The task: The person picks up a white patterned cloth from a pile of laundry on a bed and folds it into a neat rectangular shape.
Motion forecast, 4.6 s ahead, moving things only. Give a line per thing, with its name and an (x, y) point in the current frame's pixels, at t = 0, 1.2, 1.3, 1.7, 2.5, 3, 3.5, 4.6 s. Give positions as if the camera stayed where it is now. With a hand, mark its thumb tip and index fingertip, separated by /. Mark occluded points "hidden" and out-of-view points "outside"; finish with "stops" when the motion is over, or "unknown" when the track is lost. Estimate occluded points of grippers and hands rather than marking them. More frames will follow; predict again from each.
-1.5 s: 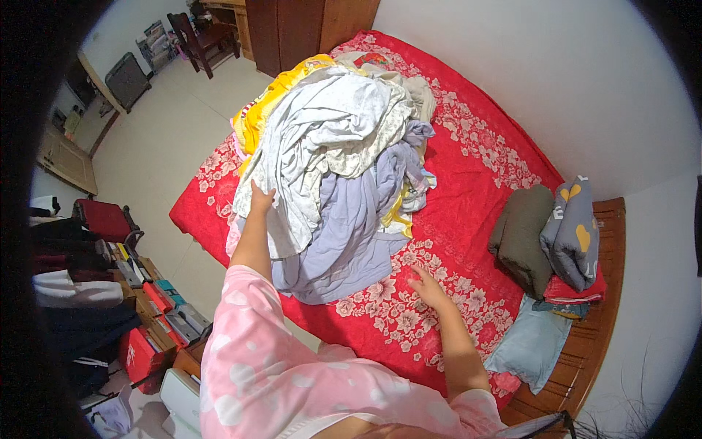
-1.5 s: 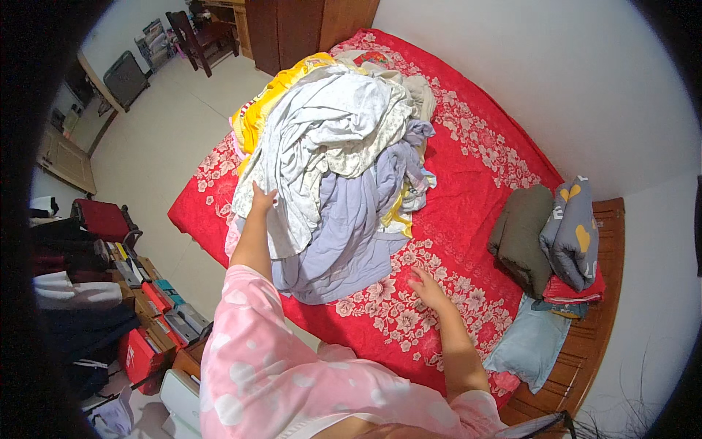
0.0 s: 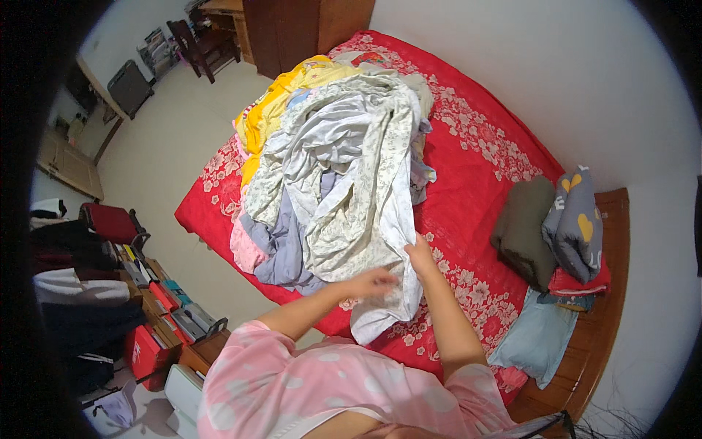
white patterned cloth: (349, 187) (411, 215) (411, 219) (413, 234) (390, 249) (459, 314) (553, 398) (532, 399)
left hand: (386, 291)/(389, 280) (426, 212)/(396, 185) (426, 216)/(398, 186) (417, 248)/(417, 235) (385, 255)/(405, 236) (351, 196)/(348, 188) (452, 222)/(453, 216) (484, 366)/(497, 358)
right hand: (404, 247)/(400, 230) (429, 345)/(420, 333) (428, 351)/(418, 340) (465, 339)/(460, 329) (426, 328)/(422, 314) (527, 377)/(531, 371) (565, 407)/(567, 406) (477, 357)/(500, 337)

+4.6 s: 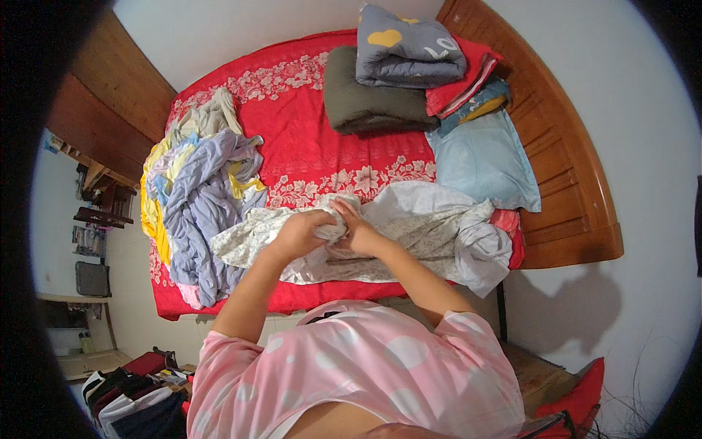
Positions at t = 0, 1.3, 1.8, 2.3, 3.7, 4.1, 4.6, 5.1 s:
white patterned cloth: (367, 236) (290, 237) (288, 243) (314, 243) (318, 238) (310, 228) (349, 218) (311, 230)
left hand: (324, 239)/(331, 221) (182, 235)/(179, 228) (175, 233)/(181, 234) (244, 270)/(237, 241) (245, 246)/(241, 227) (277, 268)/(260, 233) (257, 223)/(261, 221) (204, 254)/(213, 247)
right hand: (341, 236)/(339, 199) (303, 229)/(307, 222) (261, 245)/(263, 223) (246, 235)/(244, 225) (264, 248)/(263, 229) (285, 198)/(289, 184) (415, 167)/(412, 149) (313, 140)/(302, 141)

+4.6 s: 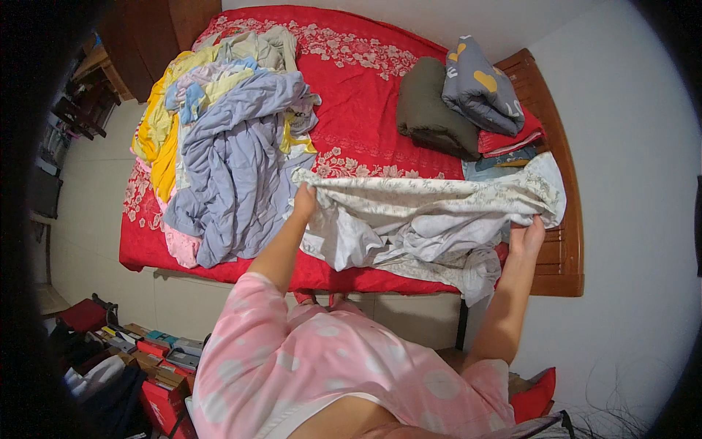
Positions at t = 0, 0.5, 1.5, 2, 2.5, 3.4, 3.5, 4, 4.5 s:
white patterned cloth: (417, 219) (356, 215) (271, 196) (245, 179) (196, 174) (266, 196) stops
left hand: (327, 191)/(328, 190) (250, 204)/(264, 198) (184, 234)/(193, 221) (151, 196)/(161, 186) (116, 215)/(123, 208) (203, 163)/(207, 163) (211, 168)/(214, 169) (239, 198)/(241, 198) (249, 196)/(249, 198)
right hand: (540, 217)/(537, 204) (413, 138)/(400, 134) (288, 61)/(276, 61) (256, 47)/(248, 47) (163, 66)/(159, 68) (335, 147)/(342, 146) (334, 156)/(339, 156) (300, 200)/(303, 194) (321, 178)/(325, 174)

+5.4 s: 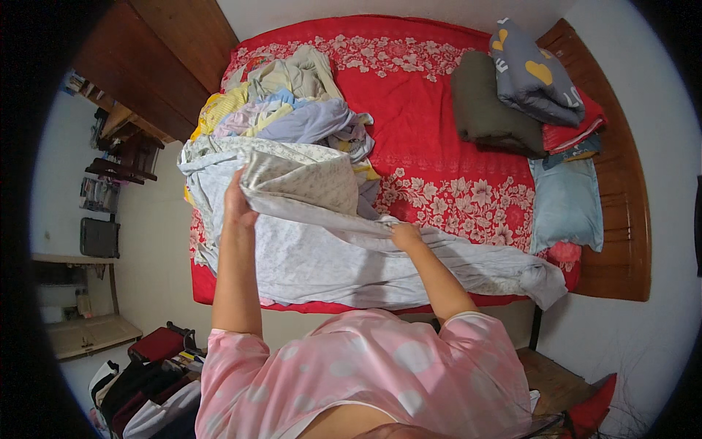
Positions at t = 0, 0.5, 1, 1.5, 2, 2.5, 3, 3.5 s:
white patterned cloth: (329, 230) (337, 232) (333, 239) (323, 244) (353, 242) (348, 242) (343, 239) (348, 242)
left hand: (244, 169)/(259, 166) (301, 201)/(310, 198) (317, 248)/(319, 228) (282, 262)/(283, 239) (328, 233)/(330, 216) (305, 251)/(307, 233) (300, 255)/(302, 235) (310, 247)/(314, 232)
right hand: (391, 236)/(392, 229) (431, 180)/(427, 173) (383, 248)/(381, 241) (405, 240)/(399, 232) (479, 278)/(487, 267) (415, 280)/(423, 261) (376, 280)/(381, 262) (424, 310)/(426, 311)

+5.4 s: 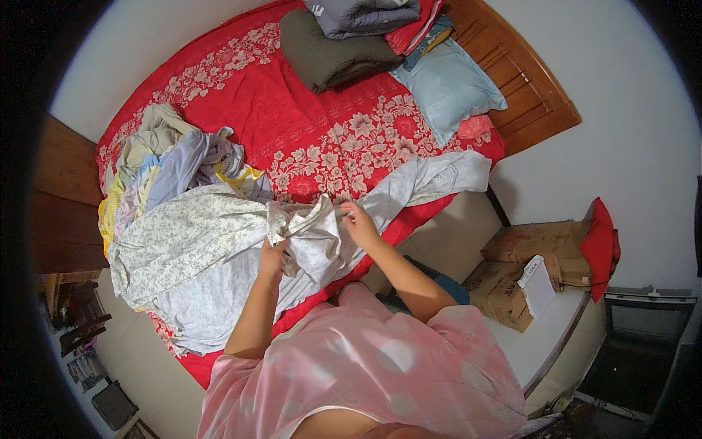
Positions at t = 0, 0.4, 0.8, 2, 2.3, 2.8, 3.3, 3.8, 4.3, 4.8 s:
white patterned cloth: (280, 241) (285, 234) (303, 244) (329, 224) (330, 224) (339, 216) (376, 167) (318, 222) (286, 257) (285, 251)
left hand: (286, 241)/(282, 231) (254, 236)/(251, 228) (290, 251)/(274, 242) (331, 190)/(322, 177) (328, 190)/(323, 185) (328, 179)/(327, 176) (331, 137)/(333, 136) (402, 173)/(400, 164) (363, 219)/(351, 184) (299, 197)/(298, 197)
right hand: (344, 219)/(344, 208) (387, 206)/(386, 197) (391, 182)/(388, 179) (420, 210)/(418, 203) (417, 203)/(415, 196) (433, 186)/(431, 179) (518, 103)/(519, 100) (434, 185)/(444, 151) (424, 186)/(422, 174) (455, 160)/(452, 153)

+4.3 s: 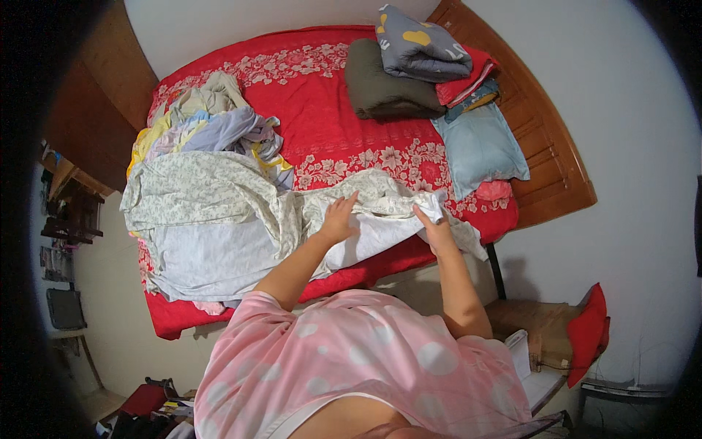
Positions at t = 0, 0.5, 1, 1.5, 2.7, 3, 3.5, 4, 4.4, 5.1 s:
white patterned cloth: (280, 225) (281, 227) (281, 224) (267, 230) (398, 189) (412, 176) (449, 102) (409, 136) (415, 137) (415, 137)
left hand: (360, 229)/(358, 194) (311, 190)/(311, 191) (306, 200)/(303, 197) (395, 205)/(394, 196) (401, 192)/(399, 169) (383, 157)/(379, 152) (409, 53)/(406, 44) (390, 95)/(384, 96) (407, 114)/(396, 104) (420, 206)/(413, 206)
right hand: (418, 208)/(421, 200) (454, 196)/(455, 192) (444, 185)/(442, 181) (380, 202)/(380, 189) (541, 158)/(539, 156) (517, 140)/(516, 139) (526, 74)/(525, 71) (493, 104)/(495, 105) (489, 125)/(494, 126) (446, 220)/(452, 217)

